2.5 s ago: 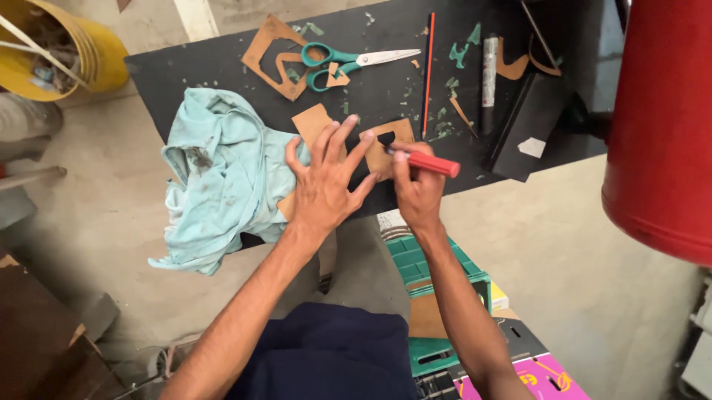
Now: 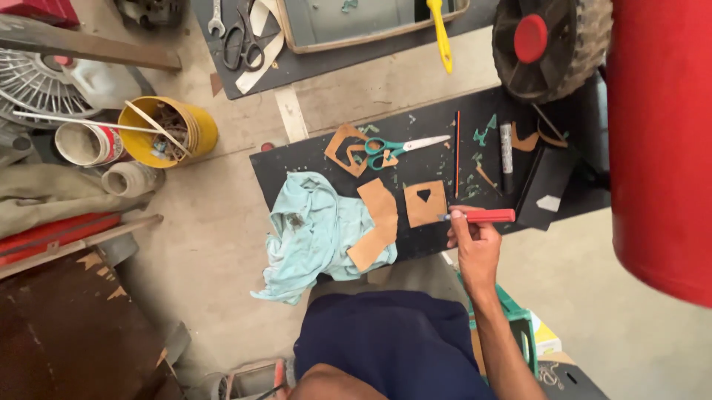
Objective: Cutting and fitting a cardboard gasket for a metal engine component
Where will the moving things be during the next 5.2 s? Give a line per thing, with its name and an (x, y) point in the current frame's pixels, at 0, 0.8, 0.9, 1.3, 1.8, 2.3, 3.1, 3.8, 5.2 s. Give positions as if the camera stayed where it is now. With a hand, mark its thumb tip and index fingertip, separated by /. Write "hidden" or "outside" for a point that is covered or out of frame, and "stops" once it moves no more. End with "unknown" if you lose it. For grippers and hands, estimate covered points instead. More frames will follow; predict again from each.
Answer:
red utility knife: (481, 216) (456, 219) (455, 221) (451, 223) (449, 222) (448, 223) (450, 224) (452, 226) (497, 244)
right hand: (457, 212)/(455, 206) (437, 208)/(438, 208) (439, 208)/(438, 208) (435, 209)/(433, 211) (434, 208)/(433, 211) (433, 208)/(433, 211) (433, 210)/(434, 214) (436, 211)/(435, 217) (478, 228)/(469, 231)

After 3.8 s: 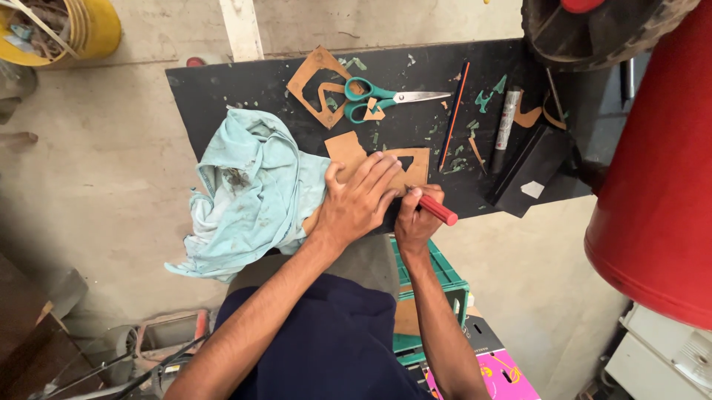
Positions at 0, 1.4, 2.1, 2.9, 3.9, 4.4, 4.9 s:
red utility knife: (434, 207) (483, 236) (477, 190) (486, 199) (465, 170) stops
square cardboard piece with one small hole: (405, 171) (418, 176) stops
cardboard gasket with large cutouts: (320, 87) (320, 87) (320, 87) (330, 98) (323, 75) (419, 133) (418, 172)
left hand: (397, 188)/(400, 162) (387, 163)/(391, 158) (479, 57)/(476, 51) (353, 94)/(356, 80) (330, 97)/(318, 84) outside outside
right hand: (418, 188)/(415, 194) (466, 216)/(454, 217) (461, 181)/(450, 184) (466, 203)/(484, 186) (476, 172)/(480, 161) (476, 141)/(479, 132) (467, 182)/(474, 176)

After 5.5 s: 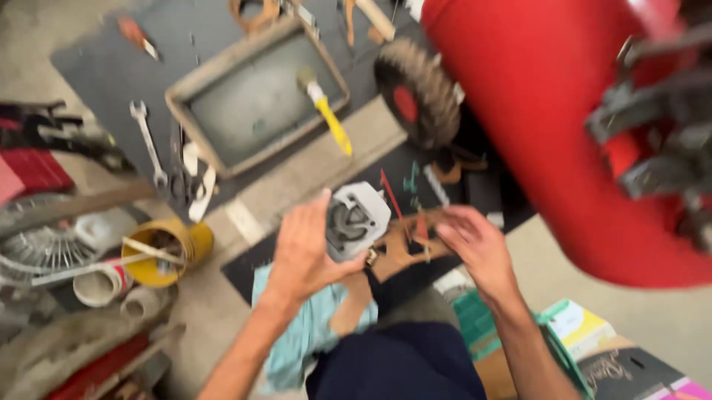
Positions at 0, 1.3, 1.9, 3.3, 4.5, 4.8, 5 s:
cardboard gasket with large cutouts: (423, 234) (341, 282) stops
gray metal cylinder head: (355, 221) (338, 279) (340, 277) stops
left hand: (367, 249)/(329, 189) (349, 301)/(321, 275) (350, 298)/(322, 275) (366, 297)/(324, 285) (374, 292)/(322, 286) (339, 287)/(318, 275) (330, 276)/(324, 267)
right hand: (437, 230)/(444, 211) (349, 269)/(352, 262) (347, 269)/(350, 262) (378, 292)/(382, 276) (362, 267)/(369, 263) (343, 281)/(341, 263) (340, 283)/(332, 264)

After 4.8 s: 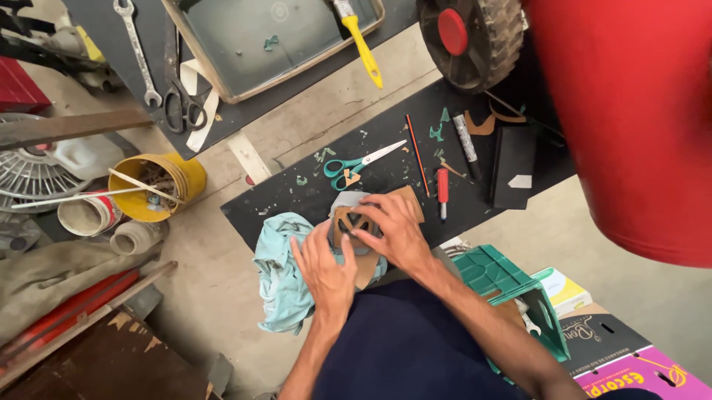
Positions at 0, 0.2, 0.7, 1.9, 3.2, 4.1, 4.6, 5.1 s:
red utility knife: (443, 191) (443, 191) (443, 191) (443, 191) (443, 191) (443, 191) (443, 191) (463, 184)
square cardboard piece with one small hole: (405, 204) (405, 204) (405, 204) (405, 204) (405, 204) (387, 209) (388, 203) (389, 193)
gray metal cylinder head: (352, 219) (349, 218) (350, 216) (355, 220) (352, 219) (321, 211) stops
left hand: (350, 234)/(328, 220) (340, 222)/(335, 212) (339, 216)/(334, 216) (333, 222)/(329, 221) (375, 237)/(323, 209) (367, 247)/(339, 224) (393, 220)/(384, 195) (394, 212)/(386, 187)
right hand: (354, 229)/(354, 209) (350, 230)/(343, 210) (349, 229)/(348, 215) (406, 216)/(407, 210) (428, 210)/(424, 205) (408, 196)/(408, 188) (425, 162)/(441, 161) (441, 187)/(442, 185)

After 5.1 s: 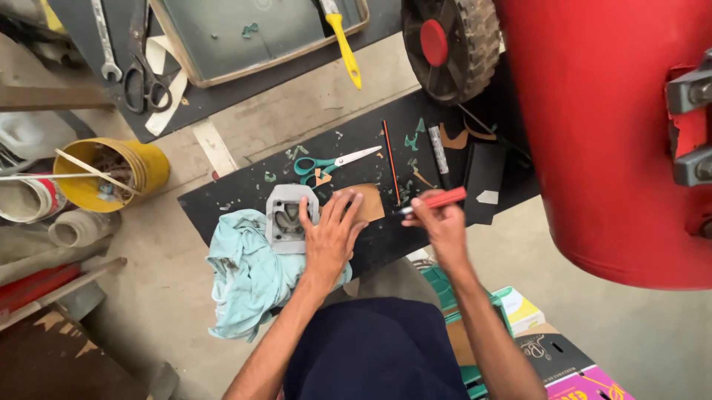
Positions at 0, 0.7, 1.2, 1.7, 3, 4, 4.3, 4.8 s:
red utility knife: (436, 201) (405, 211) (397, 208) (395, 209) (400, 213) (394, 228) (390, 228) (396, 218)
square cardboard piece with one small hole: (363, 203) (354, 203) stops
left hand: (366, 223)/(360, 197) (358, 221)/(357, 197) (356, 221)/(354, 196) (357, 221)/(354, 196) (357, 219)/(353, 195) (335, 217)/(349, 196) stops
right hand: (414, 202)/(416, 200) (387, 201)/(390, 198) (380, 200)/(383, 198) (379, 200)/(382, 200) (382, 203)/(386, 205) (381, 210)/(381, 215) (379, 212)/(379, 218) (378, 207)/(382, 211)

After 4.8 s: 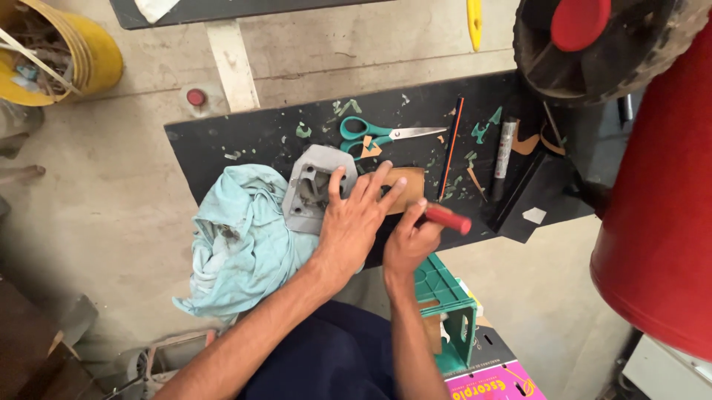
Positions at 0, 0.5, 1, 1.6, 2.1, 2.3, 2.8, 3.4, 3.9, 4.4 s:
red utility knife: (444, 218) (447, 201) (440, 227) (434, 233) (432, 234) (430, 234) (421, 241) (455, 252) (469, 256) (443, 234)
square cardboard piece with one small hole: (400, 189) (400, 196) (400, 195) (397, 194) (397, 195) (397, 195) (396, 195) (406, 196) (402, 206) (403, 202)
left hand: (378, 202)/(401, 180) (402, 224)/(385, 171) (383, 215)/(401, 189) (385, 216)/(400, 189) (384, 215)/(399, 188) (384, 215)/(399, 188) (382, 215)/(399, 188) (372, 225)/(422, 184) (410, 217)/(407, 170) (400, 217)/(414, 192)
right hand: (422, 199)/(422, 203) (422, 201)/(424, 201) (422, 206)/(421, 210) (419, 211)/(415, 219) (418, 214)/(414, 223) (417, 214)/(412, 222) (412, 219)/(407, 227) (444, 232)/(431, 240) (454, 232)/(451, 235) (426, 215)/(426, 215)

